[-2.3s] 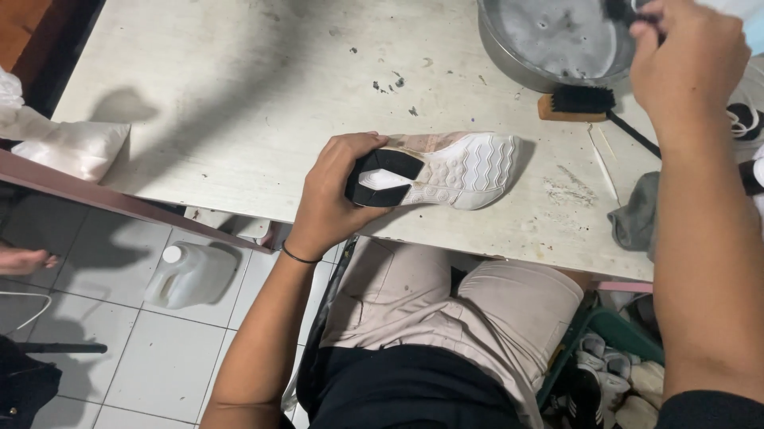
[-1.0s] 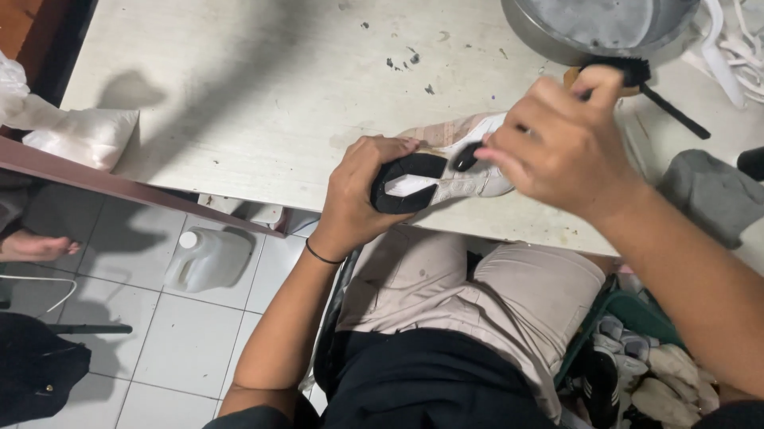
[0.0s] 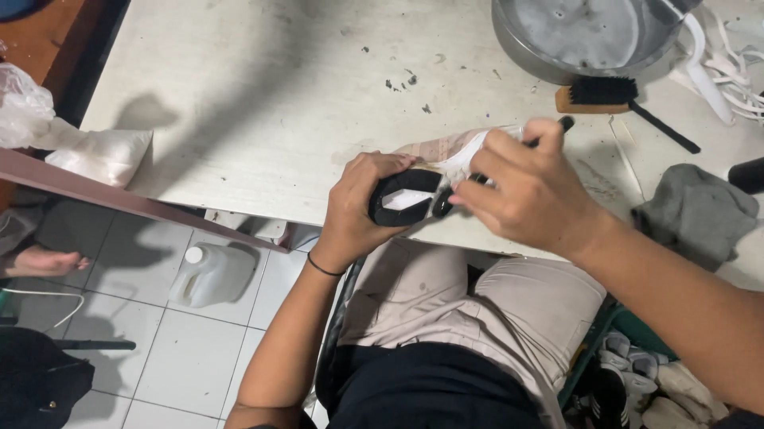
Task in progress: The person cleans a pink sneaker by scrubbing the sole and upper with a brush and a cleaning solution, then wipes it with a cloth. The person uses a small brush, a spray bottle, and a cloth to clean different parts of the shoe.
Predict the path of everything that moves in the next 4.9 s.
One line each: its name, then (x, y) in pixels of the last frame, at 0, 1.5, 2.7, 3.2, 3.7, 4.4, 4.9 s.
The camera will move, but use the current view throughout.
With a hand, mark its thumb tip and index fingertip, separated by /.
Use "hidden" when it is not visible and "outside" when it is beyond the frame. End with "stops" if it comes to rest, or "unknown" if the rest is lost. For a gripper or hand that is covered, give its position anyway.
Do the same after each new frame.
pink sneaker with white sole: (439, 170) (441, 176) (455, 176) (433, 138) (437, 146) (401, 176) (402, 184)
small black brush: (489, 173) (498, 152) (589, 100) (573, 166) (592, 183) stops
gray cloth: (698, 214) (698, 214) (698, 214) (698, 214) (601, 191) (483, 162) (486, 167)
left hand: (430, 210)/(407, 168) (429, 210)/(405, 170) (428, 212)/(404, 169) (417, 181)/(374, 147) (420, 188)/(393, 151) (422, 199)/(392, 163) (421, 202)/(396, 164)
right hand: (448, 184)/(474, 176) (466, 156)/(495, 174) (535, 90)/(580, 92) (585, 171)/(595, 142) unknown

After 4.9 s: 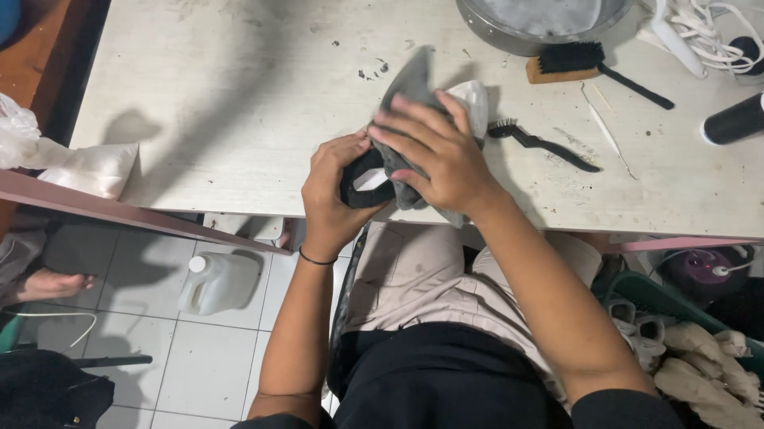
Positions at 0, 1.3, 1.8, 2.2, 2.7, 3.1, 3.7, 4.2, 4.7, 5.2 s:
pink sneaker with white sole: (376, 167) (416, 150) (418, 137) (418, 140) (431, 148) (417, 116) (393, 112) (396, 102) (388, 106) (407, 121)
gray cloth: (418, 125) (475, 148) (458, 160) (499, 196) (631, 193) (735, 191) stops
black pump bottle with white top: (738, 119) (738, 119) (738, 119) (738, 119) (738, 119) (738, 119) (738, 119) (738, 119) (738, 119) (727, 137)
left hand: (397, 183)/(367, 148) (410, 188)/(372, 144) (413, 184)/(378, 150) (402, 183)/(376, 147) (399, 229)/(386, 157) (401, 206)/(368, 137) (390, 207)/(344, 137) (396, 201)/(359, 137) (389, 217)/(360, 145) (397, 215)/(391, 180)
right hand: (399, 167)/(395, 116) (455, 176)/(440, 146) (435, 166)/(420, 164) (510, 198)/(498, 195) unknown

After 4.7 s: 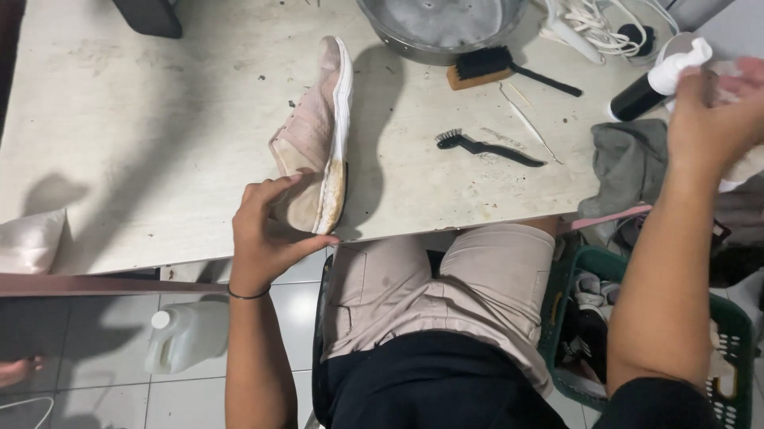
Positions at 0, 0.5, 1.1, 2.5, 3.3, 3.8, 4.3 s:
pink sneaker with white sole: (315, 136) (333, 148) (324, 145) (338, 134) (317, 135) (316, 127) (327, 145)
small black brush: (489, 149) (489, 149) (489, 149) (489, 149) (489, 149) (489, 149) (436, 149)
black pump bottle with white top: (657, 81) (609, 122) (379, 197) (439, 234) (672, 75) (602, 96) (602, 96)
left hand: (336, 241)/(293, 177) (341, 239)/(328, 207) (342, 239)/(329, 203) (385, 164)/(360, 138) (334, 208)/(317, 194) (341, 200)/(309, 190) (310, 195)/(306, 196)
right hand: (699, 73)/(737, 71) (620, 113)/(616, 75) (385, 219)/(363, 165) (421, 226)/(444, 183) (655, 69)/(742, 43) (509, 135)/(513, 116) (433, 153)/(428, 144)

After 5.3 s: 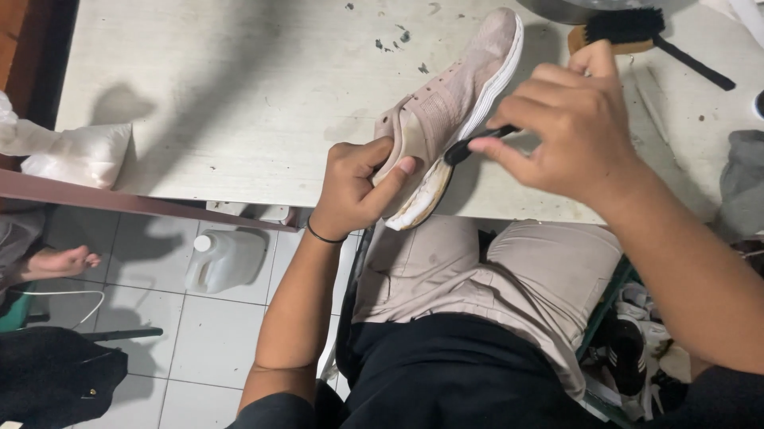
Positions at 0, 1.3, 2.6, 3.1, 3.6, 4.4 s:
pink sneaker with white sole: (448, 116) (465, 114) (475, 115) (469, 117) (467, 123) (479, 114)
small black brush: (495, 133) (514, 146) (523, 151) (526, 153) (513, 180) (524, 158)
left hand: (406, 159)/(367, 183) (425, 156)/(388, 180) (438, 161)/(399, 177) (430, 157)/(393, 177) (431, 157)/(394, 180) (448, 157)/(409, 174)
right hand: (460, 147)/(494, 136) (474, 166)/(489, 155) (483, 169)/(497, 162) (488, 158)/(511, 159) (482, 170)/(499, 166) (485, 166)/(508, 165)

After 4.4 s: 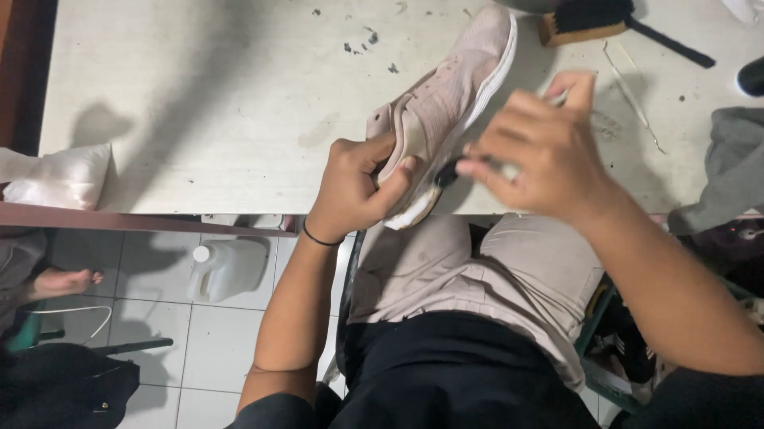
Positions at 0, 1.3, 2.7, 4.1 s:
small black brush: (483, 155) (499, 149) (504, 149) (471, 181)
left hand: (408, 160)/(371, 179) outside (335, 108)/(344, 90) (399, 169)/(380, 187)
right hand: (447, 165)/(472, 162) (469, 148)/(481, 152) (470, 151)/(480, 151) (444, 175)/(459, 168)

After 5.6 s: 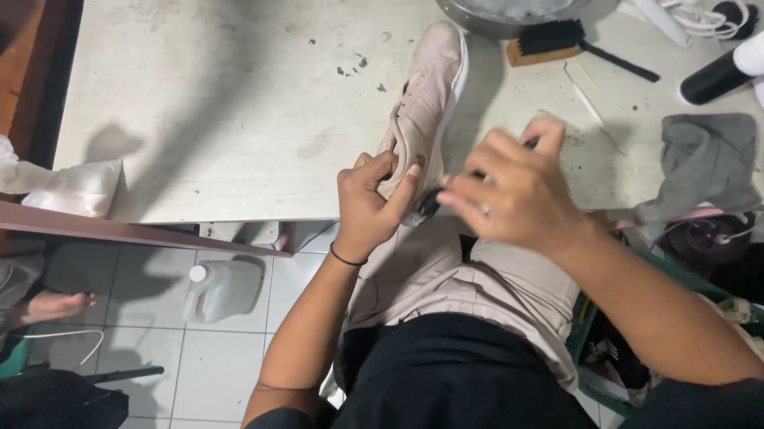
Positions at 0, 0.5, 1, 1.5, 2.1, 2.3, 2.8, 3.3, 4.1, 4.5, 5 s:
pink sneaker with white sole: (426, 116) (405, 121) (404, 131) (401, 135) (406, 117) (419, 128) (420, 125) (435, 132) (501, 131) (505, 189) (517, 201)
small black brush: (475, 178) (464, 147) (468, 146) (461, 159) (469, 182) (485, 192) (515, 172) (513, 215) (715, 181) (728, 240) (667, 282)
left hand: (409, 168)/(384, 192) (386, 181)/(360, 207) (378, 182)/(353, 211) (373, 186)/(353, 215) (395, 173)/(372, 205) (404, 169)/(378, 202) (410, 164)/(385, 198) (427, 157)/(395, 192) (514, 185)/(497, 105) (543, 194)/(498, 198) (562, 195)/(526, 206)
right hand: (427, 192)/(446, 192) (428, 177)/(443, 177) (431, 157)/(447, 160) (424, 169)/(443, 170) (424, 202)/(447, 205) (439, 193)/(467, 205) (463, 184)/(484, 190) (469, 193)/(488, 200) (664, 174)/(669, 168) (642, 230)/(685, 249) (626, 249)/(653, 272)

